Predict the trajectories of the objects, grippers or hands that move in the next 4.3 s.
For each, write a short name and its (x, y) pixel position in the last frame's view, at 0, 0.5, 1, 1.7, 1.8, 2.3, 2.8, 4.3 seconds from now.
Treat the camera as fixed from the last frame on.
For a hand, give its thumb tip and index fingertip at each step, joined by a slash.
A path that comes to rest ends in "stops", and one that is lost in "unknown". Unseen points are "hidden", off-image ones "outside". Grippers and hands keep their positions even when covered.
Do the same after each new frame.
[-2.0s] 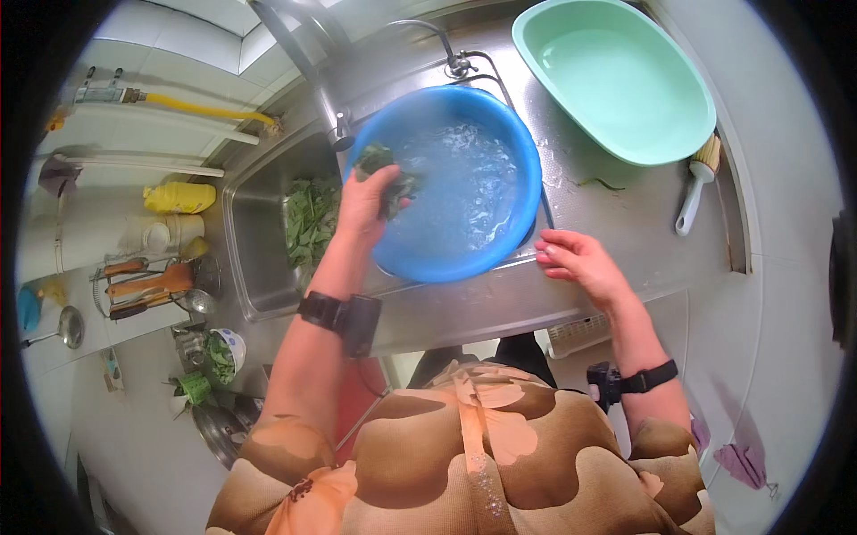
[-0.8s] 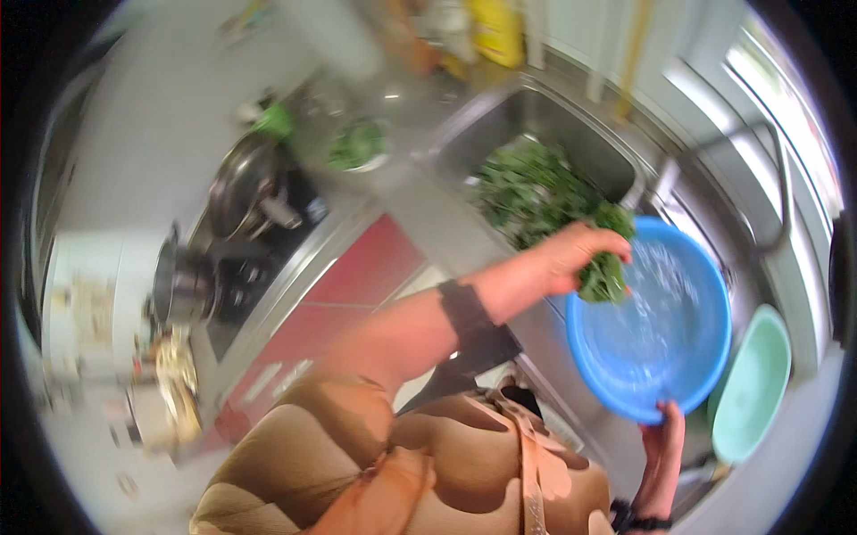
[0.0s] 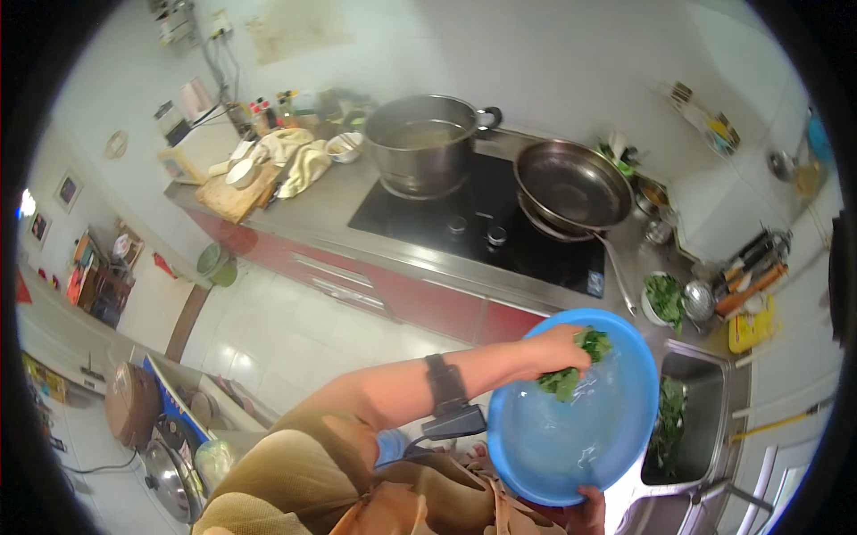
round blue plastic basin: (573, 408) (439, 328) (302, 293) (218, 284) (205, 277) (150, 280) (121, 289) (85, 322)
bunch of green leaves: (574, 364) (397, 273) (258, 275) (167, 292) (161, 286) (139, 290) (121, 293) (81, 326)
left hand: (588, 364)/(596, 350) (405, 262)/(409, 253) (257, 265)/(261, 265) (161, 286)/(165, 284) (154, 280)/(158, 280) (135, 289)/(135, 291) (121, 293)/(121, 295) (79, 322)/(81, 328)
right hand: (589, 484)/(584, 464) (501, 369)/(494, 355) (358, 298)/(353, 299) (241, 266)/(243, 271) (224, 258)/(226, 263) (162, 259)/(166, 264) (133, 271)/(136, 276) (90, 305)/(93, 310)

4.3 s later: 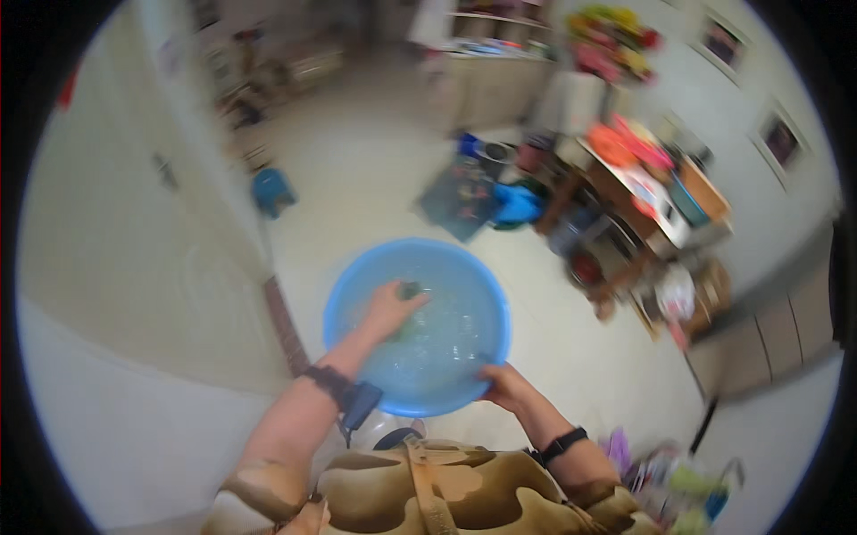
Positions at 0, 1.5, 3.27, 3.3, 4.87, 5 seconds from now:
round blue plastic basin: (418, 326) (263, 205) (143, 252) (139, 256) (84, 335) (80, 339)
bunch of green leaves: (406, 301) (185, 193) (101, 235) (98, 244) (65, 341) (62, 350)
left hand: (423, 291)/(415, 286) (183, 175)/(184, 180) (95, 231)/(98, 232) (92, 239)/(95, 240) (63, 340)/(63, 342) (59, 348)/(60, 350)
right hand: (477, 369)/(468, 359) (307, 189)/(305, 197) (168, 221)/(170, 228) (164, 228)/(165, 233) (89, 305)/(94, 313) (83, 313)/(88, 320)

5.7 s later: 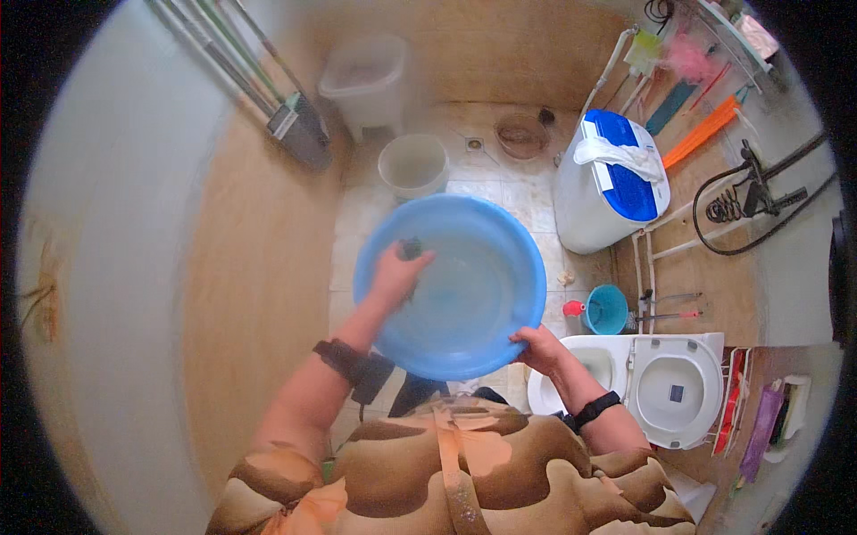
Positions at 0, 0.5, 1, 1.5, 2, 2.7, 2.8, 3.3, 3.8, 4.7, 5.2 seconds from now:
round blue plastic basin: (450, 286) (469, 206) (543, 212) (591, 258) (542, 215) (560, 216) (568, 234) (600, 308) (596, 341) (569, 398) (572, 458)
bunch of green leaves: (410, 258) (437, 187) (522, 151) (591, 198) (540, 150) (579, 159) (591, 177) (641, 253) (660, 302) (683, 349) (695, 364)
left hand: (427, 252)/(421, 250) (453, 173)/(445, 184) (538, 147)/(528, 155) (598, 204)/(594, 197) (550, 155)/(545, 152) (587, 167)/(585, 167) (598, 189)/(594, 188) (641, 268)/(639, 265) (658, 315)/(657, 312) (682, 363)/(675, 358) (693, 380)/(687, 376)
right hand: (513, 341)/(503, 326) (514, 252)/(506, 250) (559, 267)/(553, 265) (591, 313)/(588, 309) (560, 270)/(557, 266) (543, 265)/(541, 262) (542, 280)/(540, 276) (552, 346)/(548, 340) (544, 368)/(546, 365) (516, 403)/(517, 400) (514, 458)/(518, 456)

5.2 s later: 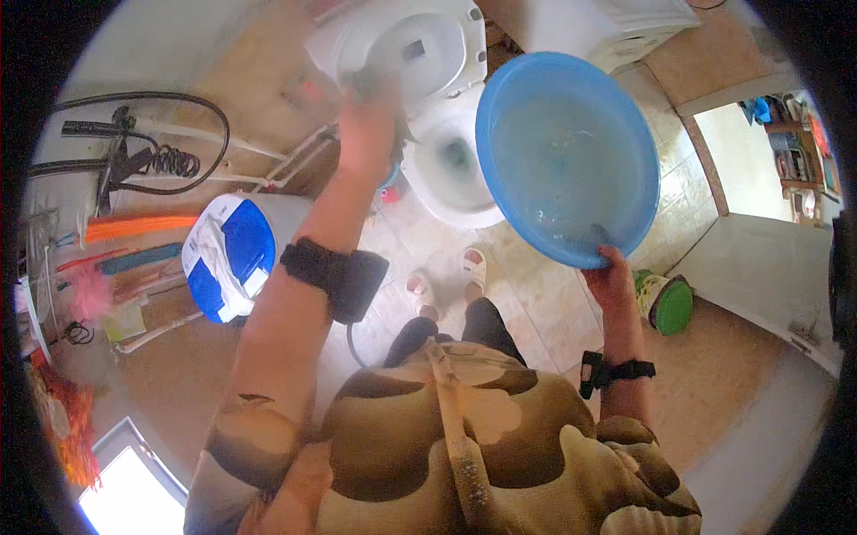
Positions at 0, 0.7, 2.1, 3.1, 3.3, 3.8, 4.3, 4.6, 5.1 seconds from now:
round blue plastic basin: (568, 160) (630, 185) (657, 126) (613, 73) (661, 61) (700, 51) (654, 0) (610, 5) outside
bunch of green leaves: (370, 88) (422, 108) (428, 124) (438, 103) (451, 76) outside outside stops
left hand: (393, 76)/(394, 89) (449, 108)/(437, 113) (457, 116)/(443, 116) (477, 102)/(464, 97) (500, 73)/(487, 73) (684, 19)/outside (620, 5)/outside (605, 21)/(580, 20) (603, 41)/(589, 30)
right hand: (602, 247)/(593, 228) (652, 263)/(649, 247) (683, 176)/(711, 160) (668, 149)/(696, 111) (703, 154)/(730, 128) (732, 100)/(718, 98) (703, 42)/(688, 39) outside outside

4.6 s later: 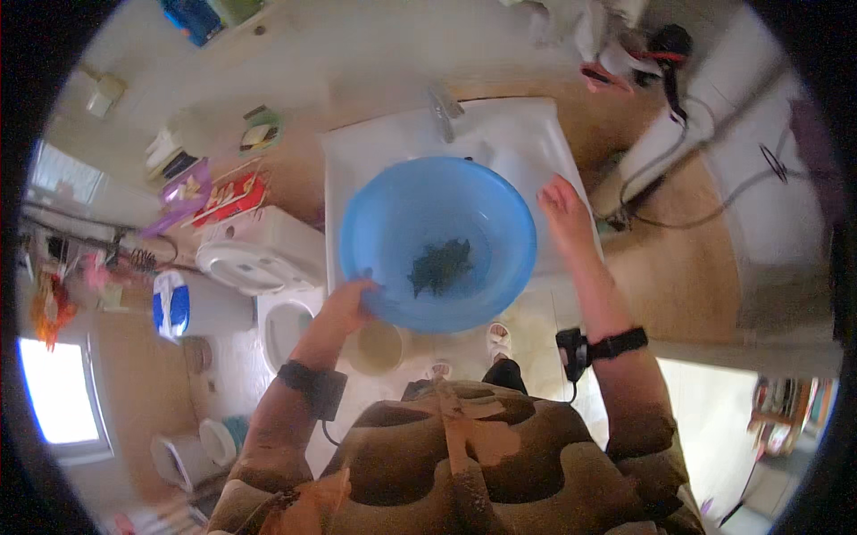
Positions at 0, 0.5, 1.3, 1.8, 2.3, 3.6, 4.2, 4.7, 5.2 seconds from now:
round blue plastic basin: (438, 243) (422, 205) (430, 207) (439, 202) (437, 207) (410, 232) (339, 302) (315, 370) (280, 426)
bunch of green leaves: (441, 266) (441, 266) (441, 266) (441, 266) (441, 266) (441, 266) (377, 276) (331, 378) (285, 431)
chrome single-lever faucet: (443, 110) (428, 106) (420, 120) stops
left hand: (373, 281)/(372, 268) (423, 284)/(416, 267) (422, 266)/(418, 258) (419, 262)/(415, 257) (420, 269)/(416, 266) (374, 296)/(364, 284) (394, 281)/(362, 259) (337, 374)/(295, 347) (294, 431)/(256, 417)
right hand: (540, 195)/(558, 182) (431, 95)/(420, 97) (447, 180)/(447, 175) (454, 176)/(449, 161) (455, 189)/(446, 176) (479, 213)/(479, 226) (407, 292)/(406, 297) (373, 359)/(374, 358) (331, 408)/(335, 407)

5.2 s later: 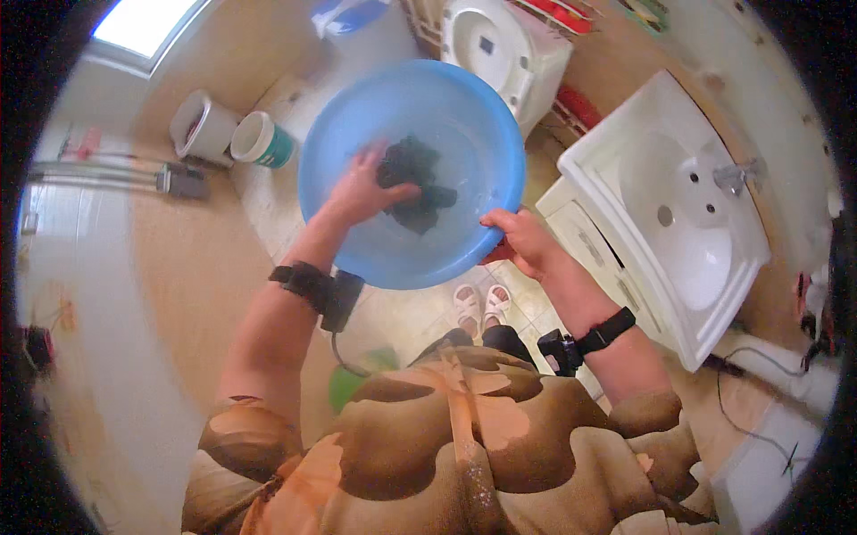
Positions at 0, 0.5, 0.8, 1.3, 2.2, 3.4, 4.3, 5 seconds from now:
round blue plastic basin: (411, 174) (364, 166) (322, 142) (289, 125) (268, 84) (283, 86) (320, 88) (414, 120)
bunch of green leaves: (414, 183) (351, 178) (295, 154) (255, 123) (245, 96) (268, 79) (307, 101) (400, 59)
left hand: (406, 190)/(384, 140) (361, 188)/(346, 155) (305, 155)/(295, 137) (275, 141)/(264, 126) (261, 104)/(265, 99) (281, 97)/(291, 79) (313, 124)/(329, 103) (400, 68)/(407, 53)
right hand: (487, 218)/(478, 219) (433, 192)/(429, 202) (378, 166)/(379, 178) (333, 125)/(337, 135) (296, 90)/(304, 98) (297, 108)/(310, 112) (330, 126)/(345, 128) (416, 175)/(424, 181)

